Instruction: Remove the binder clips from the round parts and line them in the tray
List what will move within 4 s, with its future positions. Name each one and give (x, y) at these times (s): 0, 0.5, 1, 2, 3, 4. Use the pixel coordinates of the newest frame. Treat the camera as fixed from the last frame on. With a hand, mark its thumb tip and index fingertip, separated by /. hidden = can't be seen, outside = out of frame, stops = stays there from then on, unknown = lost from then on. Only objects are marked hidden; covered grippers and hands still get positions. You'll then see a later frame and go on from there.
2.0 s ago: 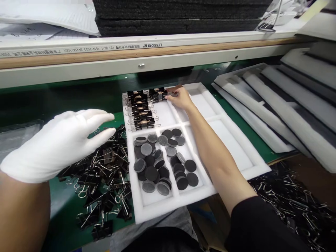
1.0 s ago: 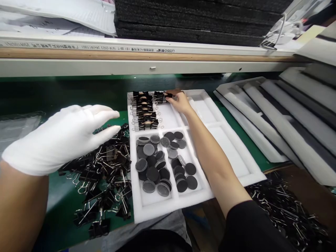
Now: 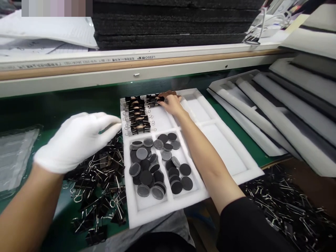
left hand: (119, 125)/(122, 120) (148, 103)/(145, 104) unknown

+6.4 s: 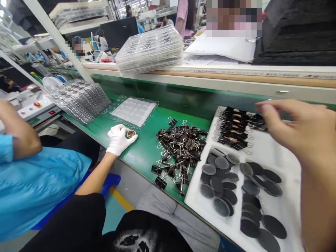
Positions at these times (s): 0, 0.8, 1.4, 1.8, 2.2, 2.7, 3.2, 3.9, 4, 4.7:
gold round watch case: (130, 134) (204, 120) (209, 131) (219, 118) (223, 117) (218, 118) (214, 122) (217, 121) (230, 112) (226, 116)
dark round disc: hidden (231, 153) (213, 129) (221, 119) (224, 117) (219, 118) (214, 124) (218, 122) (230, 113) (226, 116)
black binder clip: (172, 122) hidden hidden hidden (172, 121) (178, 112) (209, 115) (212, 113) (208, 113) (212, 118)
left hand: (136, 135)/(130, 132) (211, 128)/(203, 118) (216, 138)/(208, 125) (206, 114)/(207, 106) (176, 116)/(172, 117) (181, 109)/(170, 113) (211, 113)/(191, 120) (211, 114)/(186, 118) (209, 112)/(185, 117) (212, 119)/(191, 123)
right hand: (266, 110)/(257, 108) (226, 149)/(224, 144) (204, 134)/(216, 126) (217, 117)/(218, 118) (222, 115)/(223, 119) (217, 116)/(217, 116) (211, 123)/(211, 120) (216, 120)/(217, 118) (228, 111)/(228, 110) (221, 115)/(221, 112)

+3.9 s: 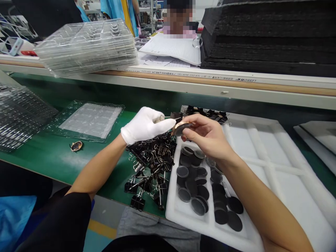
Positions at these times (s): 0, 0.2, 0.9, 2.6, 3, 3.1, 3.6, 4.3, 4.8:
gold round watch case: (181, 127) (191, 117) (188, 121) (168, 149) (163, 132) (166, 129) (165, 128) (161, 171) (172, 156)
dark round disc: (182, 130) (191, 118) (188, 121) (168, 149) (162, 131) (165, 128) (164, 126) (161, 170) (172, 156)
black binder clip: (176, 116) (173, 116) (178, 121) (162, 140) (155, 128) (158, 125) (157, 125) (157, 160) (167, 149)
black binder clip: hidden hidden hidden (176, 136) (174, 126) (176, 121) (177, 131) (178, 157) (174, 131)
left hand: (175, 121)/(152, 127) (173, 119)/(151, 127) (177, 125)/(158, 131) (179, 135)/(156, 140) (177, 117)/(163, 132) (178, 117)/(164, 132) (180, 113)/(172, 128) (172, 152)/(156, 152) (179, 137)/(159, 139)
right hand: (180, 129)/(181, 124) (189, 118)/(189, 114) (184, 122)/(183, 117) (171, 129)/(172, 132) (170, 136)/(169, 138) (168, 137)/(169, 135) (176, 124)/(177, 119) (170, 147)/(170, 148) (178, 127)/(175, 121)

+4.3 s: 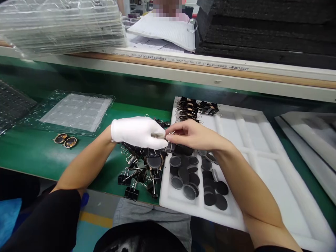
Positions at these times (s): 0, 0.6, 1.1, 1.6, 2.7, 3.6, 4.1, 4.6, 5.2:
gold round watch case: (154, 162) (165, 147) (168, 158) (189, 124) (183, 121) (203, 112) (212, 112) stops
dark round disc: (154, 161) (165, 147) (168, 158) (188, 125) hidden hidden hidden hidden hidden
black binder clip: (151, 152) (160, 140) (168, 132) (176, 122) (176, 121) (196, 111) (206, 111) stops
black binder clip: (171, 147) (167, 121) (172, 137) hidden (189, 123) (215, 113) (221, 112) (216, 116) (217, 115)
left hand: (164, 142)/(149, 144) (172, 127)/(151, 130) (177, 142)/(159, 146) (185, 119)/(172, 125) (180, 119)/(168, 125) (178, 126)/(177, 108) (177, 122)/(175, 109) (176, 123)/(175, 111) (176, 122)/(174, 112)
right hand: (163, 137)/(163, 139) (171, 116)/(169, 111) (187, 108)/(175, 130) unknown

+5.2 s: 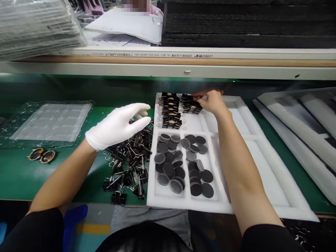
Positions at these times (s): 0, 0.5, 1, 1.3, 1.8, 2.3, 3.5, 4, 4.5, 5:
left hand: (149, 120)/(150, 110) (150, 122)/(151, 113) (150, 122)/(151, 115) (150, 122)/(151, 115) (150, 122)/(152, 115) (150, 123)/(152, 115) (150, 123)/(152, 116) (178, 102)/(177, 101) (182, 103)/(180, 101) (184, 97)/(180, 96)

